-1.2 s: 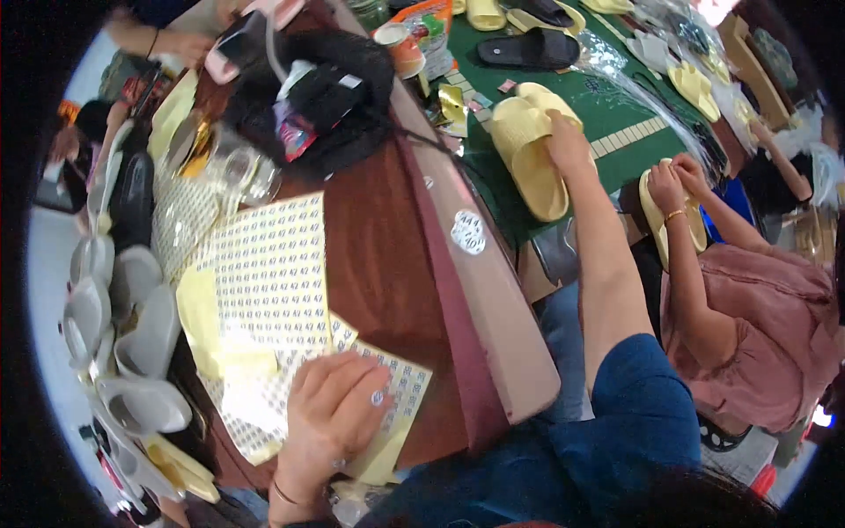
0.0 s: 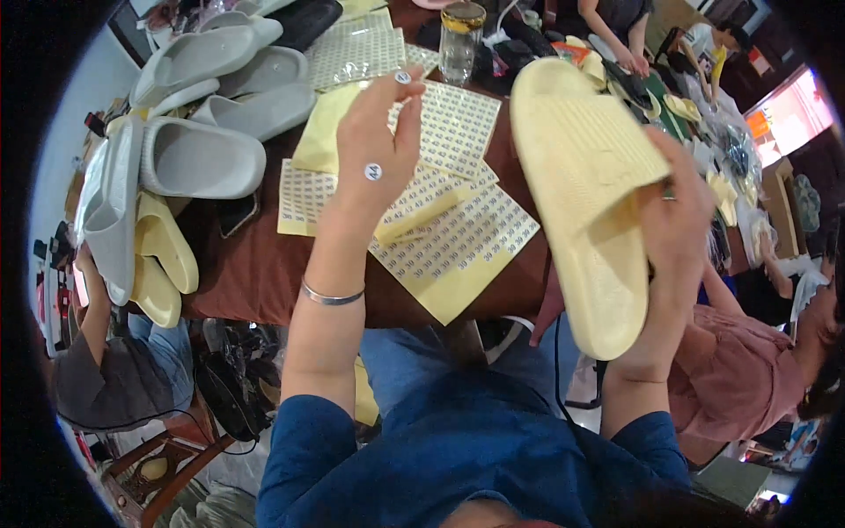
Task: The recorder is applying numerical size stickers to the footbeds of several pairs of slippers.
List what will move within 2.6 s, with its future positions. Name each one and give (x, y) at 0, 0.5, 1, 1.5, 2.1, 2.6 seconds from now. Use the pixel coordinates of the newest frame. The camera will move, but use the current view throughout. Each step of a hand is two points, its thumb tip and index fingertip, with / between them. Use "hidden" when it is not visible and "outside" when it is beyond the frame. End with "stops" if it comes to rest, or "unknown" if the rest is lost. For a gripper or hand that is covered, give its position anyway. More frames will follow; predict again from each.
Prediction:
pale yellow slipper: (585, 205) (487, 222) stops
pale yellow slipper: hidden (581, 188) (595, 218) (598, 227) (568, 236) (568, 236)
round size 42 sticker: (403, 77) (429, 96) (361, 59) (323, 122) (287, 256) (317, 252)
left hand: (413, 99)/(417, 78) (428, 112)/(441, 84) (381, 78)/(381, 58) (351, 145)/(352, 121) (311, 257)/(305, 237) (322, 256)/(324, 239)
right hand: (652, 167)/(651, 129) (558, 206)/(571, 162) (602, 231)/(613, 180) (636, 210)/(625, 176) (617, 213)/(626, 188) (602, 212)/(606, 192)

